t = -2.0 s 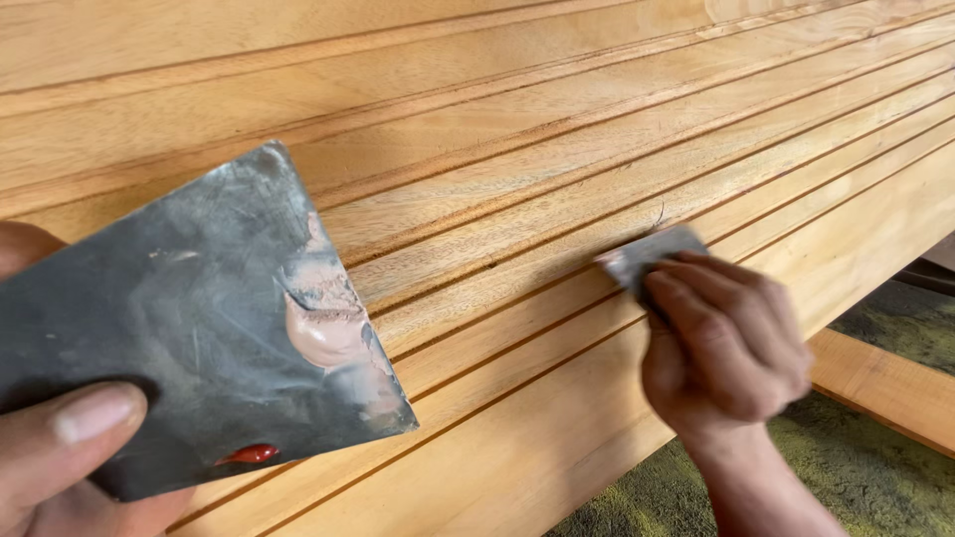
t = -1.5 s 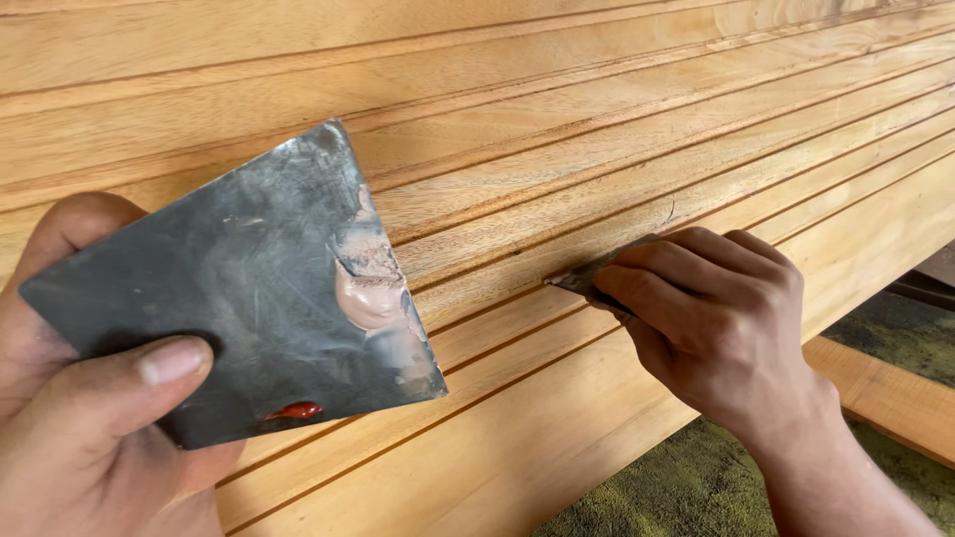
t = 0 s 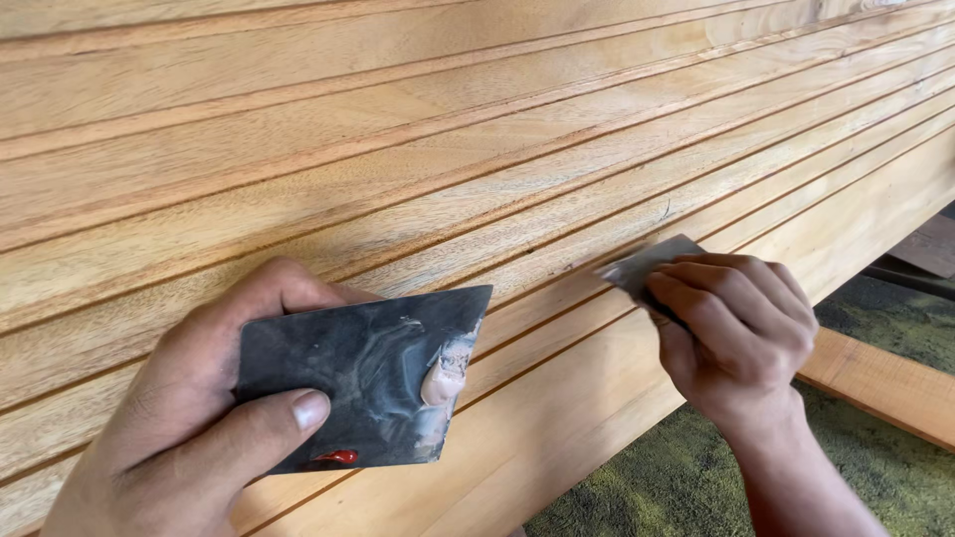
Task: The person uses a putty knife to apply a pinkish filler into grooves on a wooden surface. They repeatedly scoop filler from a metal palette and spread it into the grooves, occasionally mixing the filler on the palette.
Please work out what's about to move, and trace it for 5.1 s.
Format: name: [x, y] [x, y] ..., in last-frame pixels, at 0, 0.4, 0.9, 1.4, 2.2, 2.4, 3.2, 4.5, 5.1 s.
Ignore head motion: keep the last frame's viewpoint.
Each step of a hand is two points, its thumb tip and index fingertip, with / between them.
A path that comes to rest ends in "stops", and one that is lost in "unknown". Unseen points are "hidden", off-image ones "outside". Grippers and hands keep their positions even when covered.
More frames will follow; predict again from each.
large metal palette with filler and red dab: [363, 380] [358, 381] [346, 363] [346, 351] [343, 341] [347, 336] [348, 335] [335, 337] [357, 338]
small metal putty scraper: [654, 273] [619, 272] [604, 279] [644, 283] [629, 353] [652, 324] [559, 284] [582, 290] [570, 318]
left hand: [309, 412]/[344, 319] [310, 412]/[342, 325] [298, 393]/[329, 314] [288, 389]/[309, 268] [295, 364]/[317, 280] [289, 362]/[307, 268] [299, 355]/[326, 271] [290, 359]/[319, 280] [295, 368]/[316, 254]
right hand: [659, 284]/[658, 285] [607, 278]/[614, 281] [617, 286]/[610, 290] [618, 292]/[644, 260] [625, 350]/[654, 332] [675, 332]/[675, 330] [620, 285]/[570, 279] [610, 290]/[572, 289] [589, 339]/[578, 327]

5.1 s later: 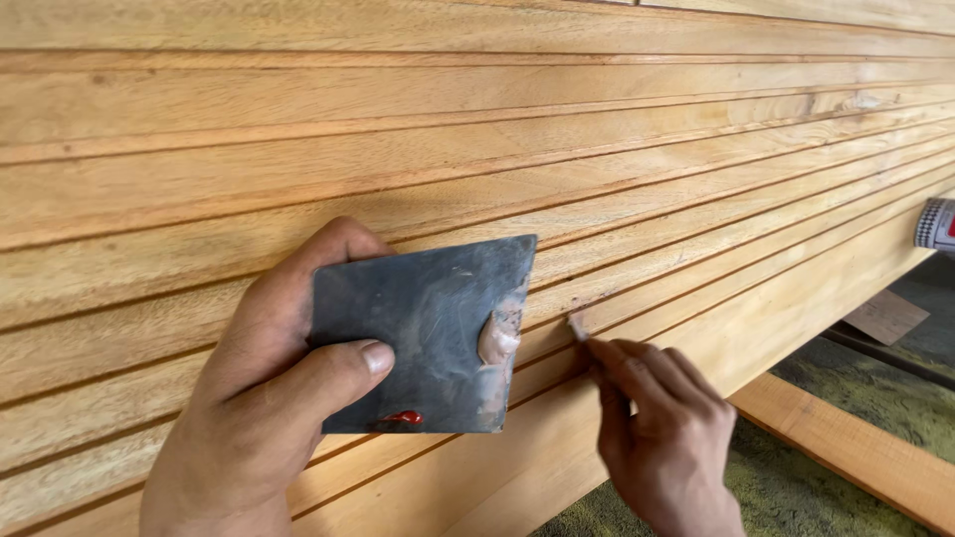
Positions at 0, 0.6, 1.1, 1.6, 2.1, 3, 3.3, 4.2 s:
large metal palette with filler and red dab: [422, 339] [415, 341] [411, 336] [394, 333] [409, 331] outside outside outside
small metal putty scraper: [588, 343] [643, 318] [625, 292] [657, 290] [579, 315] outside outside outside
left hand: [370, 360]/[389, 259] [364, 366]/[380, 258] [361, 361]/[377, 250] [350, 362]/[367, 251] [364, 351]/[389, 260] outside/[457, 490] outside outside
right hand: [604, 364]/[595, 352] [660, 323]/[645, 307] [646, 292]/[617, 303] [661, 304]/[644, 309] [625, 325]/[584, 313] outside/[581, 493] outside outside

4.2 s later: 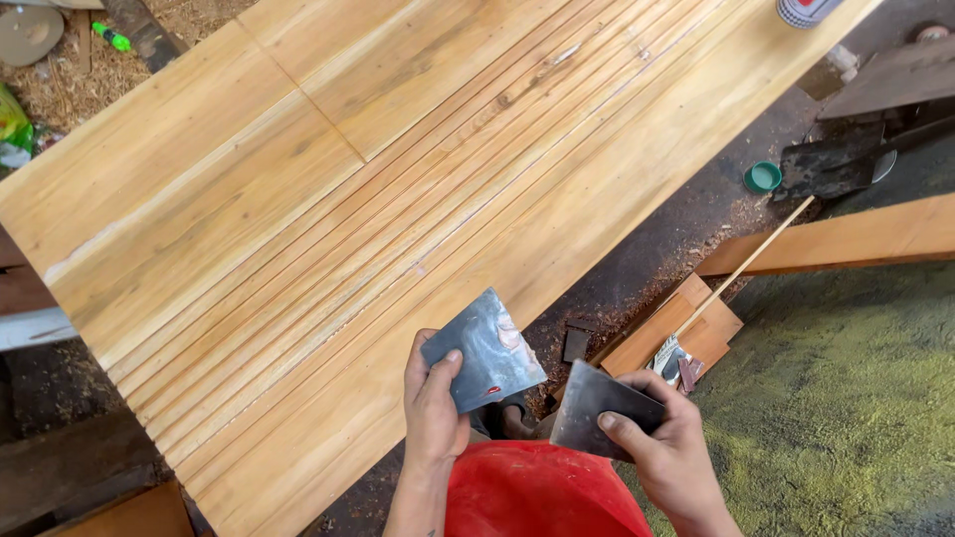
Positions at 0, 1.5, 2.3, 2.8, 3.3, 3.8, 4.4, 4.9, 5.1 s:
large metal palette with filler and red dab: [483, 352] [506, 278] [454, 345] [500, 342] [515, 371] [513, 376] [510, 376] [516, 371] [523, 374]
small metal putty scraper: [603, 412] [525, 300] [605, 358] [628, 366] [590, 332] [596, 349] [597, 363] [600, 333] [589, 342]
left hand: [457, 351]/[454, 347] [516, 282]/[520, 253] [472, 388]/[464, 293] [491, 354]/[506, 306] [505, 371]/[525, 335] [503, 374]/[521, 338] [494, 375]/[512, 339] [502, 372]/[521, 336] [510, 370]/[530, 335]
right hand: [606, 416]/[610, 391] [545, 318]/[524, 301] [616, 370]/[620, 338] [650, 388]/[669, 354] [598, 316]/[600, 282] [596, 336]/[609, 301] [597, 354]/[627, 314] [619, 319]/[611, 301] [600, 330]/[592, 310]

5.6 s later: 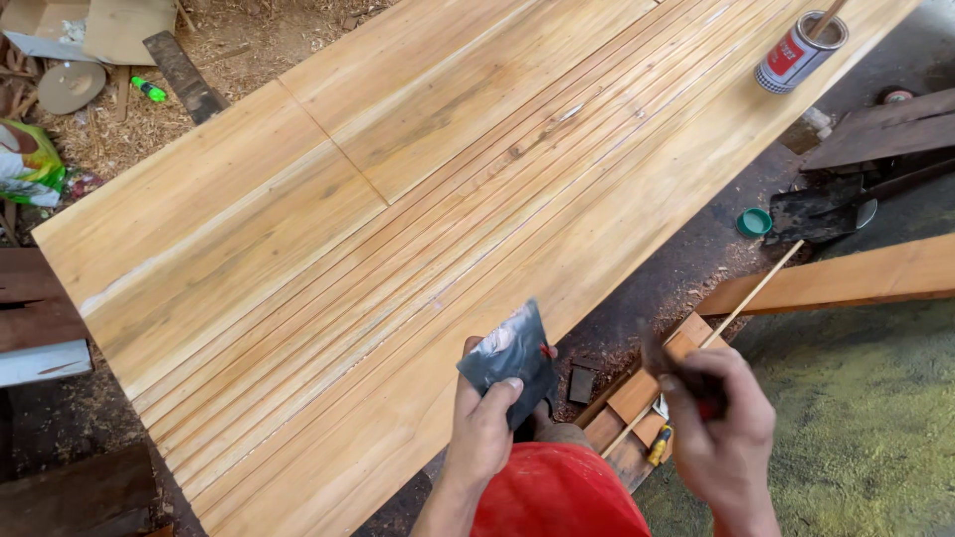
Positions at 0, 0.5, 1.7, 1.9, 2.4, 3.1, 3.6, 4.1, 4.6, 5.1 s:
large metal palette with filler and red dab: [510, 362] [535, 382] [680, 292] [712, 277] [753, 259] [828, 150] [899, 120] [916, 75] [925, 80] [898, 78]
small metal putty scraper: [679, 373] [643, 371] [694, 317] [738, 292] [852, 257] [923, 199] [932, 141] outside outside [951, 117]
left hand: [516, 383]/[513, 343] [507, 412]/[531, 356] [667, 297]/[695, 259] [693, 291]/[716, 253] [737, 270]/[759, 245] [820, 131]/[828, 135] [888, 104]/[897, 101] [911, 57]/[916, 55] [918, 67]/[922, 63] [889, 62]/[893, 59]
right hand: [666, 377]/[685, 365] [666, 418]/[629, 379] [691, 325]/[689, 303] [739, 323]/[741, 282] [846, 270]/[858, 241] [929, 184]/[935, 184] outside/[929, 124] outside outside [929, 114]/outside

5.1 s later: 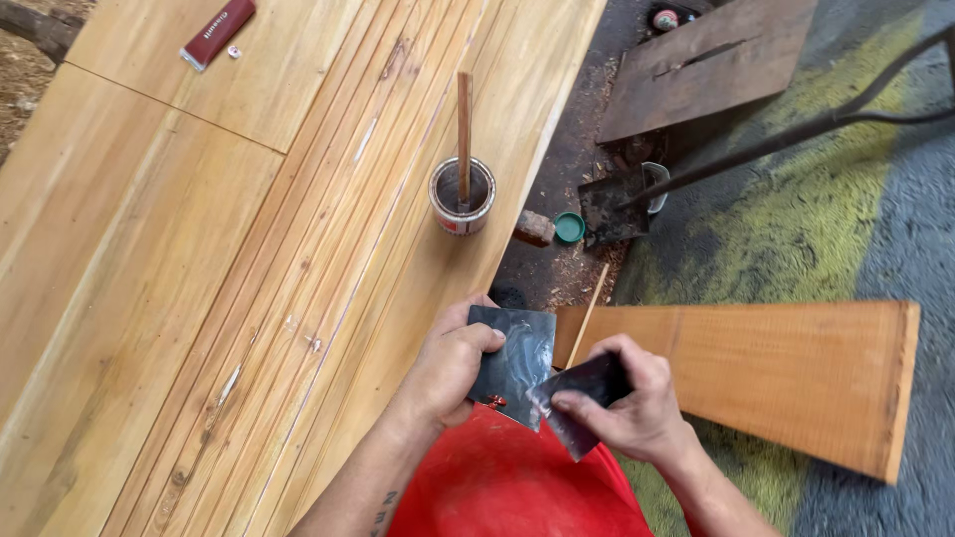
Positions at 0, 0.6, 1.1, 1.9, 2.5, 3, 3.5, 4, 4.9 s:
large metal palette with filler and red dab: [510, 362] [558, 247] [549, 228] [559, 190] [601, 146] [435, 266] [390, 332] [380, 273] [435, 228]
small metal putty scraper: [582, 400] [612, 306] [600, 231] [622, 265] [638, 243] [618, 233] [512, 179] stops
wooden stirring stick: [464, 137] [464, 137] [464, 137] [464, 137] [464, 137] [464, 137] [464, 137] [473, 145] [505, 171]
left hand: [497, 334]/[502, 323] [540, 235]/[542, 227] [529, 217]/[531, 210] [535, 186]/[529, 175] [588, 135]/[573, 130] [409, 258]/[402, 251] [361, 343]/[358, 320] [354, 289]/[353, 272] [421, 244]/[421, 226]
right hand: [560, 395]/[591, 365] [609, 271]/[636, 236] [593, 204]/[617, 172] [649, 225]/[670, 211] [682, 208]/[697, 190] [613, 207]/[622, 197] [499, 151]/[502, 118] [466, 164]/[464, 155] [497, 176]/[499, 175]

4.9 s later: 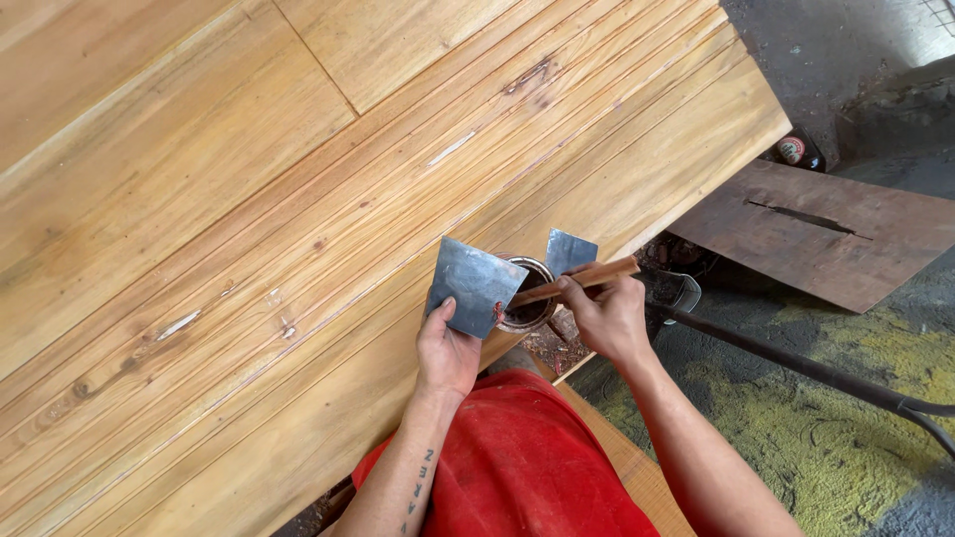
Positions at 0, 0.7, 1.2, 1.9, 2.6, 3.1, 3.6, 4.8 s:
large metal palette with filler and red dab: [472, 288] [408, 291] [432, 295] [463, 305] [482, 349] [458, 341] [441, 340] [377, 346]
wooden stirring stick: [575, 280] [628, 315] [653, 332] [658, 334] [646, 379] [655, 399] [635, 443] [568, 258]
left hand: [449, 300]/[459, 274] [383, 308]/[388, 275] [407, 308]/[408, 284] [432, 306]/[444, 273] [447, 348]/[476, 298] [409, 346]/[420, 294] [392, 348]/[399, 299] [338, 372]/[344, 320]
right hand: [564, 279]/[565, 275] [642, 313]/[640, 306] [683, 338]/[676, 328] [709, 349]/[702, 341] [696, 407]/[700, 395] [674, 424]/[686, 423] [717, 506]/[674, 506] [587, 259]/[629, 257]

